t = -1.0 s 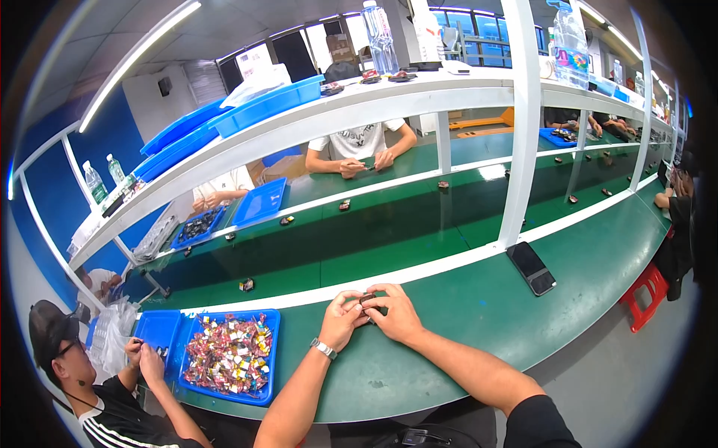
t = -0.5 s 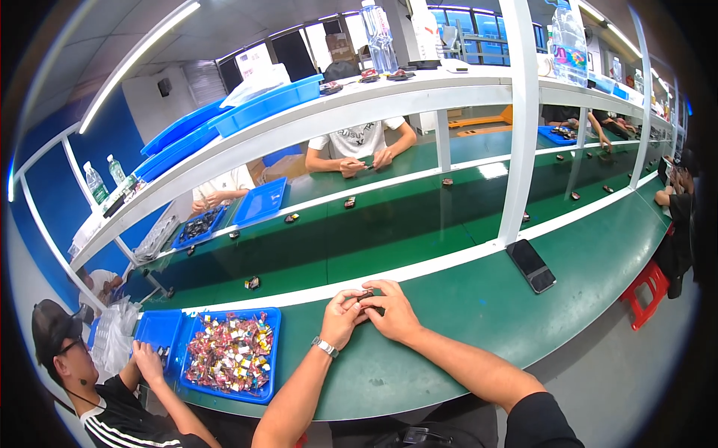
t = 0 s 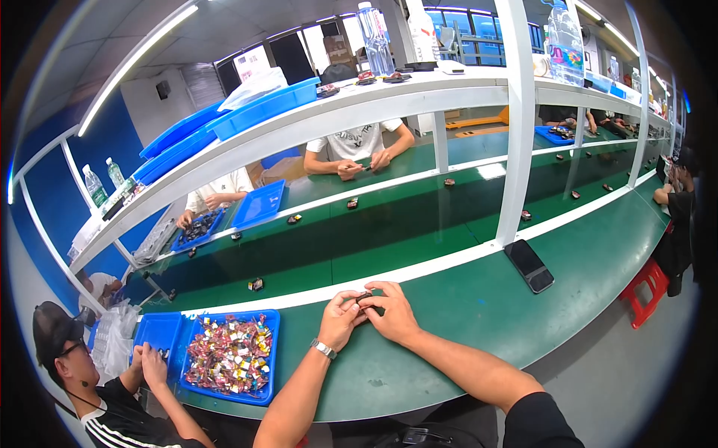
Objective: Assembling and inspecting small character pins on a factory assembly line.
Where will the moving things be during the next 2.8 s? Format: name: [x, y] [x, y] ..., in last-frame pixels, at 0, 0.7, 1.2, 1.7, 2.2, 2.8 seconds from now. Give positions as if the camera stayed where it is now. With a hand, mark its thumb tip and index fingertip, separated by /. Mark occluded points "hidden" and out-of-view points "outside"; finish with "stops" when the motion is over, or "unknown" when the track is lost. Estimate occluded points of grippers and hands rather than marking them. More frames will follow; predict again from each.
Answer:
small dark character pin assembly: [365, 301] [364, 302] [364, 301] [367, 302] [370, 303] [396, 281]
right hand: [369, 309]/[364, 304] [369, 305]/[368, 300] [371, 308]/[368, 300] [369, 304]/[369, 299] [374, 299]/[372, 289] [400, 278]/[405, 268]

